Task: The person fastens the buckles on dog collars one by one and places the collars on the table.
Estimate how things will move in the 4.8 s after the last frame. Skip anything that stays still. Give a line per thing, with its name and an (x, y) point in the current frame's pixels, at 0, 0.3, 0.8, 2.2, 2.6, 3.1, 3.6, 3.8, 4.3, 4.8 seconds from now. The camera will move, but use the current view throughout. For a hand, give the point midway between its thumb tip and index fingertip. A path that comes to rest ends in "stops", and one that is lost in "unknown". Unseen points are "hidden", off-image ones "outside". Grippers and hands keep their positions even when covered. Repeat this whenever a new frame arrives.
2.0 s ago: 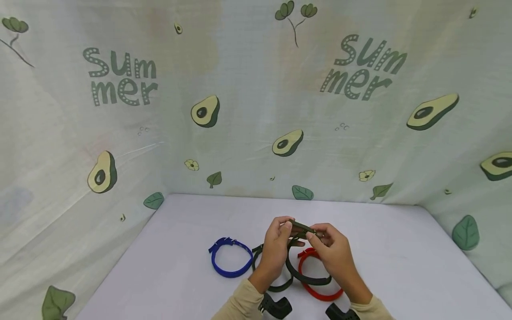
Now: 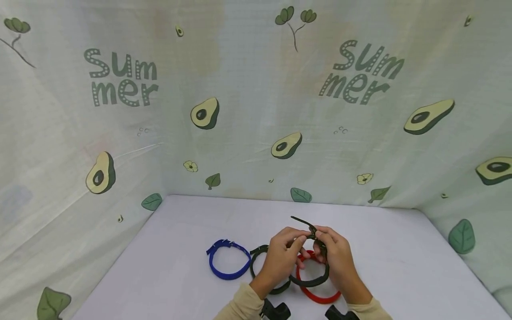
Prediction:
left hand: (312, 240) (314, 241) (313, 241) (307, 236) stops

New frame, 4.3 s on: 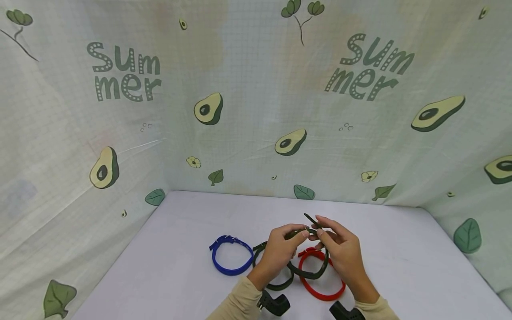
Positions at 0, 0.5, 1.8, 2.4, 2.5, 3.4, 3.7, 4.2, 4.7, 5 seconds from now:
left hand: (312, 233) (312, 233) (311, 234) (309, 233) (307, 232) (301, 227) (305, 228) (303, 232) (299, 229) (298, 229)
right hand: (321, 226) (322, 227) (324, 232) (320, 232) (319, 231) (313, 234) (315, 233) (321, 231) (328, 235) (326, 239)

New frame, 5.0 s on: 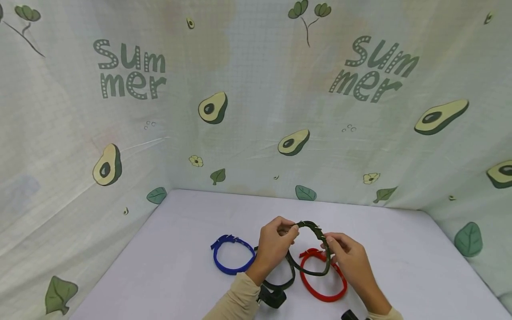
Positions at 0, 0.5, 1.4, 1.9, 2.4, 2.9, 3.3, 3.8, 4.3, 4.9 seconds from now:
dark green dog collar: (309, 248) (306, 244) (312, 243) (322, 249) (334, 257) (345, 265) (354, 267) (364, 274) (371, 278) (375, 283)
left hand: (301, 229) (296, 227) (299, 229) (308, 237) (319, 248) (329, 258) (337, 261) (349, 271) (357, 282) (362, 286)
right hand: (329, 239) (326, 241) (333, 242) (343, 246) (354, 253) (364, 262) (374, 263) (383, 270) (388, 273) (392, 276)

